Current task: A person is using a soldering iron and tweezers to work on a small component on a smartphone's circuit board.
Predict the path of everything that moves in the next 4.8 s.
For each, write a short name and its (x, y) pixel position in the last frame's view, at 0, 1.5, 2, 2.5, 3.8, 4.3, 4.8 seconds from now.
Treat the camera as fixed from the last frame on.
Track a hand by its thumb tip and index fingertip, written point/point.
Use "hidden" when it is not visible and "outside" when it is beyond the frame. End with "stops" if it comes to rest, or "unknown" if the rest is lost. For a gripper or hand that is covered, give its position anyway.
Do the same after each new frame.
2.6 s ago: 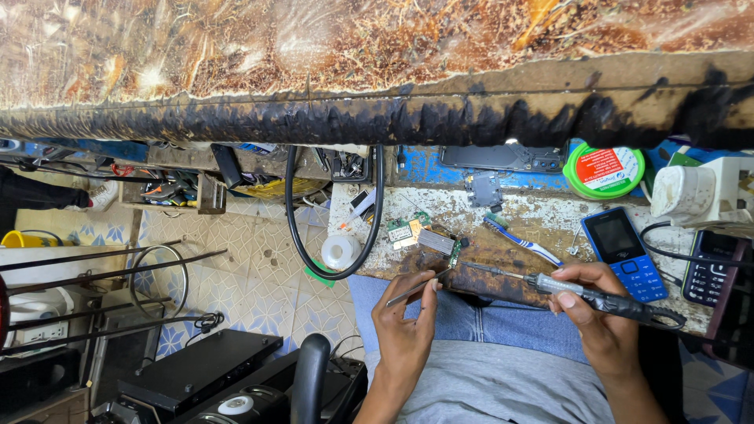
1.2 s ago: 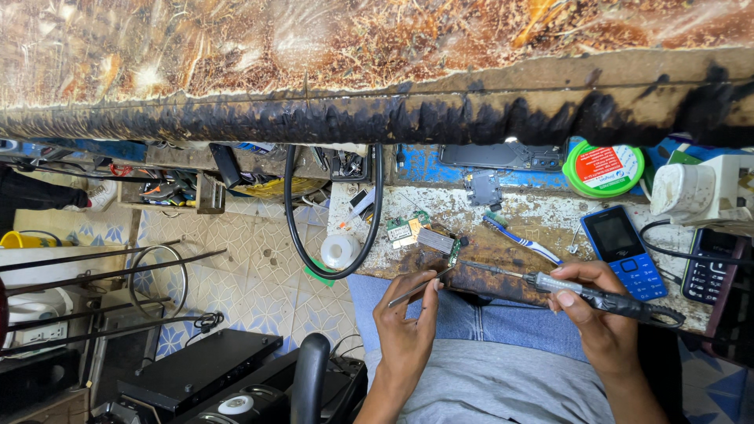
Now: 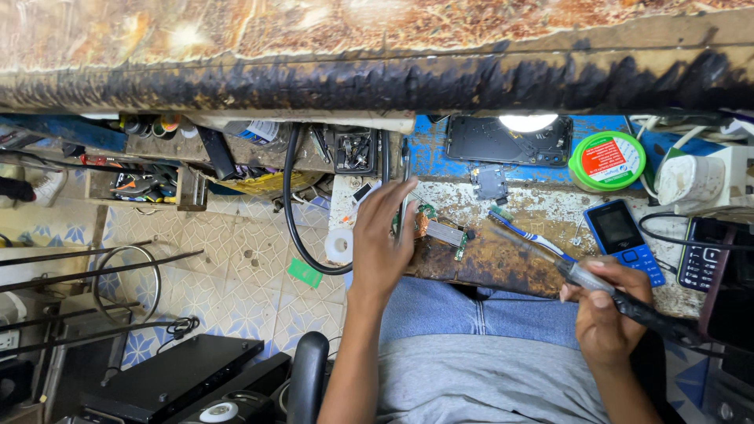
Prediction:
metal tweezers: (404, 194) (377, 149) stops
small grey metal block: (444, 233) hidden (450, 234) (503, 286) (509, 251) stops
blue and white toothbrush: (533, 239) (533, 239) (533, 239) (533, 239) (532, 269) (491, 251) (495, 254)
clear plastic bottle with white cap: (262, 130) (262, 130) (262, 130) (262, 130) (238, 133) (331, 254) (341, 252)
left hand: (413, 205)/(416, 181) (463, 256)/(471, 219) (439, 247)/(458, 223) (497, 296)/(520, 272) (264, 141)/(205, 117) (318, 285)/(295, 225) (304, 265)/(315, 222)

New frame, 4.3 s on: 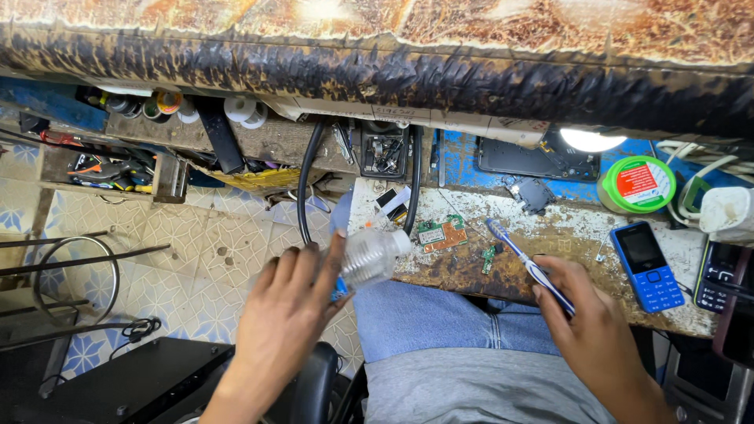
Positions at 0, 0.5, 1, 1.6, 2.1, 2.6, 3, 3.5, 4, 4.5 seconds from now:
blue and white toothbrush: (530, 267) (533, 271) (526, 270) (512, 263) (493, 265) (495, 263) (489, 262) (480, 267) (507, 270) (500, 267)
clear plastic bottle with white cap: (359, 261) (376, 258) (390, 247) (405, 258) (460, 320) (451, 311) (451, 311) (451, 312) (436, 296) (423, 282)
left hand: (352, 296)/(339, 232) (347, 275)/(361, 230) (357, 267)/(368, 220) (385, 298)/(383, 230) (458, 353)/(439, 298) (453, 335)/(434, 290) (451, 337)/(435, 291) (449, 338)/(435, 287) (441, 326)/(413, 281) (434, 318)/(398, 260)
right hand: (539, 295)/(538, 265) (543, 299)/(541, 269) (539, 298)/(527, 263) (526, 293)/(514, 255) (512, 296)/(497, 262) (515, 299)/(498, 261) (514, 294)/(495, 254) (507, 298)/(488, 259) (521, 308)/(508, 267) (516, 308)/(505, 267)

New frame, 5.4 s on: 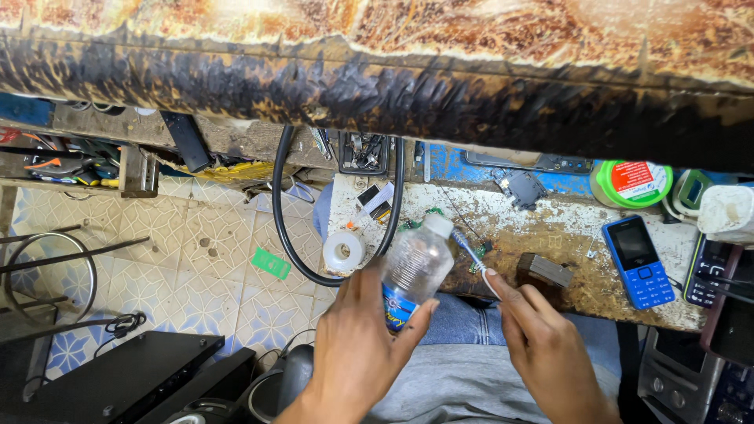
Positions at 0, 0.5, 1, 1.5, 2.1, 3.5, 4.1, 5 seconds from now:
blue and white toothbrush: (484, 272) (487, 271) (486, 269) (488, 264) (457, 269) (452, 257) (458, 265) (464, 249)
clear plastic bottle with white cap: (413, 271) (438, 306) (437, 307) (437, 310) (435, 320) (432, 313) stops
left hand: (432, 308)/(384, 260) (440, 339)/(422, 280) (436, 339)/(414, 299) (433, 342)/(411, 305) (430, 354)/(410, 310) (427, 345)/(408, 299) (426, 346)/(405, 304) (425, 347)/(405, 304)
right hand: (502, 311)/(488, 269) (502, 312)/(486, 273) (499, 313)/(486, 272) (502, 303)/(489, 264) (483, 297)/(460, 266) (479, 279)/(454, 253) (487, 290)/(457, 263) (488, 274)/(461, 246)

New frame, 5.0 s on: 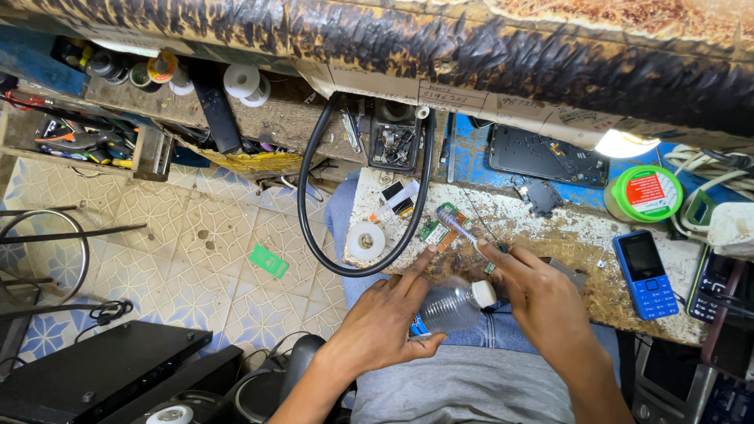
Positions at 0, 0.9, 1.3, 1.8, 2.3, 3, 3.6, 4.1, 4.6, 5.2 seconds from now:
green and orange phone circuit board: (442, 227) (445, 226) (447, 222) (451, 223) (455, 233) (455, 249) stops
blue and white toothbrush: (483, 247) (503, 224) (470, 202) (477, 205) (482, 211) (497, 230) (505, 325) (512, 318) stops
clear plastic bottle with white cap: (449, 306) (448, 307) (452, 312) (453, 310) (451, 311) (439, 311) (420, 305) (401, 309) (394, 309) (389, 308)
left hand: (441, 338)/(424, 296) (439, 339)/(424, 294) (440, 343)/(425, 297) (442, 343)/(430, 292) (442, 344)/(434, 288) (435, 348)/(424, 295) (415, 340)/(401, 276) (401, 348)/(376, 284) (394, 348)/(369, 285) (390, 345)/(361, 283)
right hand: (506, 274)/(480, 245) (516, 259)/(505, 223) (456, 235)/(483, 211) (464, 229)/(490, 213) (467, 236)/(495, 246) (504, 263)/(496, 251) (516, 352)/(503, 316) (520, 345)/(514, 307) (524, 341)/(515, 299) (522, 341)/(512, 300)

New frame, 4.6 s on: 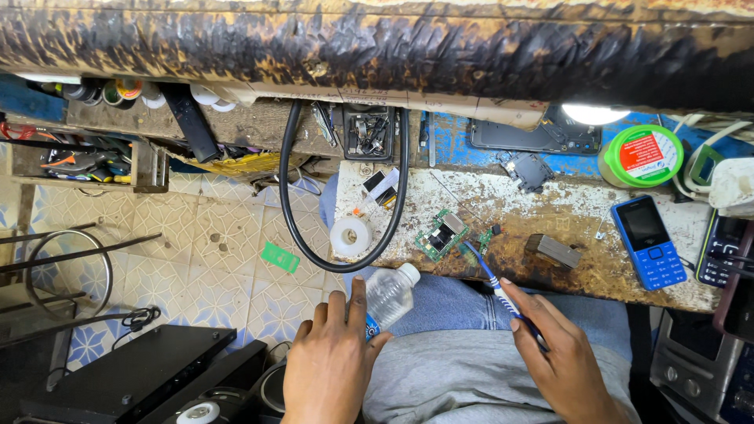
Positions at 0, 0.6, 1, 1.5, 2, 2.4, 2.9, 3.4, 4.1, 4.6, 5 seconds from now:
blue and white toothbrush: (503, 297) (501, 296) (499, 296) (500, 298) (501, 297) (506, 297) (509, 294) (515, 291) (516, 292) (521, 292) (536, 291)
clear plastic bottle with white cap: (384, 300) (378, 300) (371, 302) (380, 305) (381, 303) (386, 298) (390, 294) (397, 289) (389, 298) (389, 303) (410, 221)
left hand: (388, 339)/(355, 280) (384, 337)/(348, 279) (377, 339)/(341, 281) (383, 343)/(350, 283) (385, 342)/(352, 282) (391, 335)/(358, 276) (397, 331)/(362, 274) (404, 328)/(369, 269) (398, 336)/(361, 279) (399, 339)/(359, 280) (436, 261)/(381, 195)
right hand: (515, 323)/(503, 281) (514, 323)/(501, 282) (512, 323)/(499, 284) (512, 324)/(499, 284) (515, 323)/(502, 283) (519, 324)/(507, 284) (522, 322)/(509, 282) (529, 320)/(517, 278) (530, 321)/(518, 280) (534, 321)/(524, 282) (547, 325)/(540, 285)

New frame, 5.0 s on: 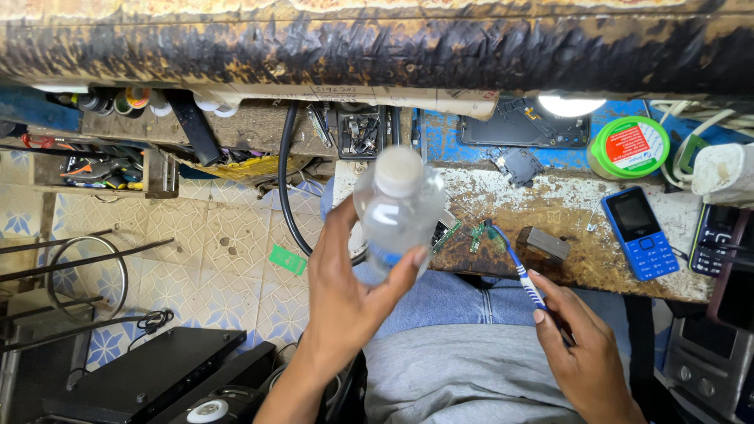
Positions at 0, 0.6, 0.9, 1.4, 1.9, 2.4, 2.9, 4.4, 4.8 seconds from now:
blue and white toothbrush: (528, 284) (529, 285) (521, 283) (498, 283) (469, 293) (476, 295) (461, 259) (477, 298) (474, 291)
clear plastic bottle with white cap: (397, 216) (449, 144) (452, 149) stops
left hand: (419, 252)/(366, 190) (468, 173)/(423, 124) (466, 182)/(422, 136) (401, 251)/(421, 215) (413, 255)/(433, 218) (436, 260)/(428, 222) (447, 264)/(425, 206) stops
right hand: (539, 316)/(532, 278) (543, 316)/(534, 279) (535, 316)/(527, 278) (513, 312)/(501, 275) (488, 327)/(475, 290) (484, 327)/(480, 290) (472, 296)/(462, 258) (487, 337)/(478, 297) (484, 331)/(475, 291)

